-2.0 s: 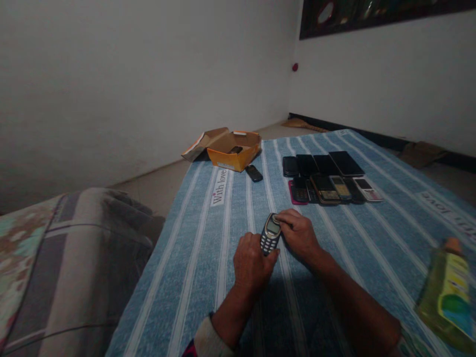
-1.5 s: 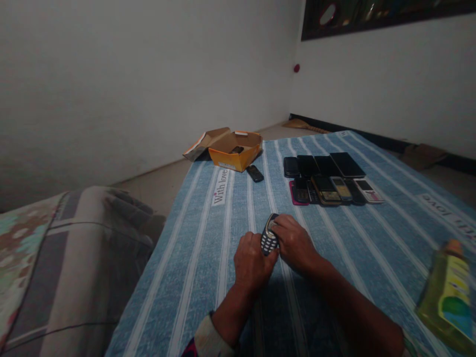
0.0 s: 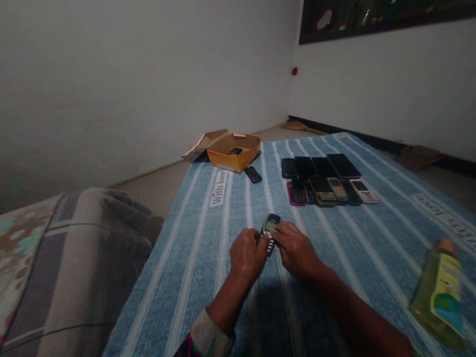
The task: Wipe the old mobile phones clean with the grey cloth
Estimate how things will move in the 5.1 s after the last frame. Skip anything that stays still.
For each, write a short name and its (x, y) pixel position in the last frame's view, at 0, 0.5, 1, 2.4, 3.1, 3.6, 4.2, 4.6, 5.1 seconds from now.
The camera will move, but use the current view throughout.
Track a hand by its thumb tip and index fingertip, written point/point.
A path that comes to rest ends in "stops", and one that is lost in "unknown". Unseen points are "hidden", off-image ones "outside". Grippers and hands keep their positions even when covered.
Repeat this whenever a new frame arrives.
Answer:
right hand: (279, 239)/(267, 239) (280, 239)/(266, 239) (283, 238)/(268, 235) (282, 231)/(273, 230) (288, 240)/(276, 236) (281, 234)/(277, 238) (278, 232)/(276, 234) stops

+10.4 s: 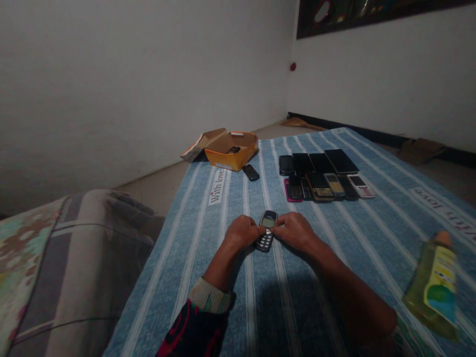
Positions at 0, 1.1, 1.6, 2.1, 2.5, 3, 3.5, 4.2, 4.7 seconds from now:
dark blue and silver keypad phone: (267, 231) (263, 231) (262, 233) (263, 232) (267, 229) (268, 226) (266, 226) (269, 221) (264, 234)
grey cloth: hidden (264, 224) (264, 223) (264, 222) (280, 217) (268, 219) (267, 219) (285, 213) (268, 210)
left hand: (262, 229)/(257, 236) (268, 246)/(259, 240) (266, 246)/(259, 240) (265, 245)/(259, 240) (270, 247)/(260, 239) (270, 235)/(262, 233) (267, 233)/(261, 233) (275, 231)/(268, 231) (272, 224)/(269, 229)
right hand: (273, 228)/(274, 234) (269, 240)/(261, 242) (261, 235)/(258, 240) (268, 234)/(259, 236) (286, 218)/(274, 216) (277, 225)/(265, 226) (270, 227)/(264, 230) (288, 209)/(280, 204) (274, 221)/(260, 214)

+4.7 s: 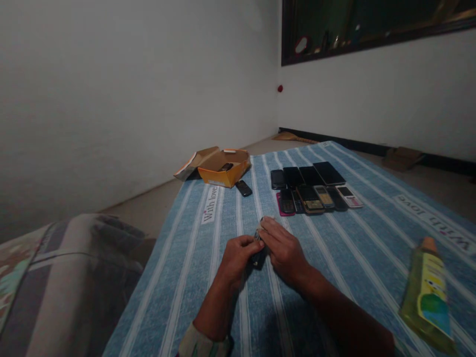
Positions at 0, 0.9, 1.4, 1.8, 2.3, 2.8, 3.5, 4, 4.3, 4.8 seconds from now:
dark blue and silver keypad phone: (258, 253) (267, 244) (271, 249) (267, 250) (266, 249) (267, 247) (271, 252) (271, 256) (276, 250) (277, 248)
grey cloth: (261, 227) (278, 228) (278, 233) hidden hidden hidden hidden hidden hidden hidden
left hand: (266, 242)/(263, 247) (271, 261)/(269, 253) (269, 266)/(267, 261) (263, 261)/(262, 259) (264, 260)/(262, 257) (264, 260)/(261, 256) (267, 259)/(268, 252) (268, 259)/(270, 251) (269, 258)/(271, 251) (272, 255)/(273, 248)
right hand: (268, 239)/(254, 232) (282, 229)/(271, 227) (280, 232)/(272, 232) (278, 239)/(268, 245) (277, 249)/(266, 247) (282, 254)/(269, 250) (273, 243)/(269, 249) (272, 246)/(268, 252) (281, 239)/(278, 246) (282, 236)/(278, 243)

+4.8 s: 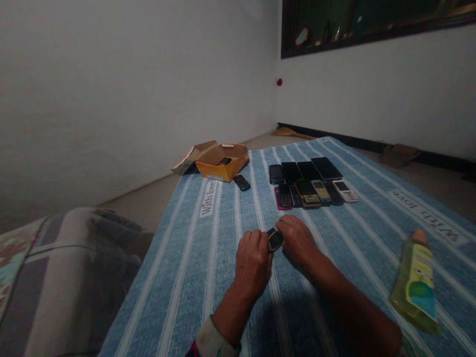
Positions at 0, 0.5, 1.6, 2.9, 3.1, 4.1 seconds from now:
dark blue and silver keypad phone: (274, 240) (272, 229) (260, 225) (260, 224) (263, 222) (254, 223)
grey cloth: hidden hidden (264, 219) (264, 217) (275, 213) (259, 219)
left hand: (268, 247)/(270, 241) (269, 231)/(270, 227) (260, 229)/(261, 227) (259, 229)/(260, 226) (259, 227)/(259, 224) (257, 225)/(258, 221)
right hand: (279, 229)/(275, 236) (275, 220)/(268, 223) (269, 223)/(263, 224) (268, 219)/(262, 221) (280, 211)/(269, 211) (264, 219)/(256, 216)

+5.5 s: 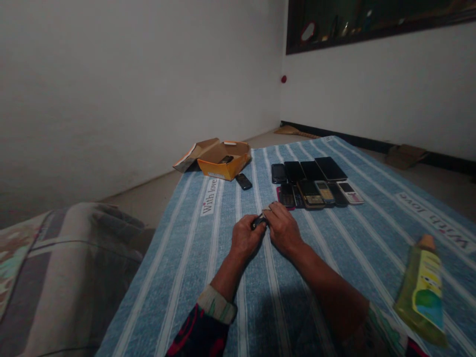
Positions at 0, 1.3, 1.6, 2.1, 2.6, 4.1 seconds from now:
dark blue and silver keypad phone: (258, 222) (263, 217) (263, 231) (264, 236) (266, 236) (261, 218)
grey cloth: (264, 215) (278, 215) (279, 224) (277, 236) (277, 239) (278, 234)
left hand: (263, 223)/(263, 222) (263, 226)/(262, 224) (260, 240)/(258, 239) (269, 244)/(263, 248) (270, 241)/(267, 246) (261, 218)/(262, 214)
right hand: (270, 219)/(260, 213) (281, 211)/(275, 204) (281, 221)/(273, 215) (282, 233)/(272, 229) (282, 235)/(271, 230) (273, 229)/(269, 224)

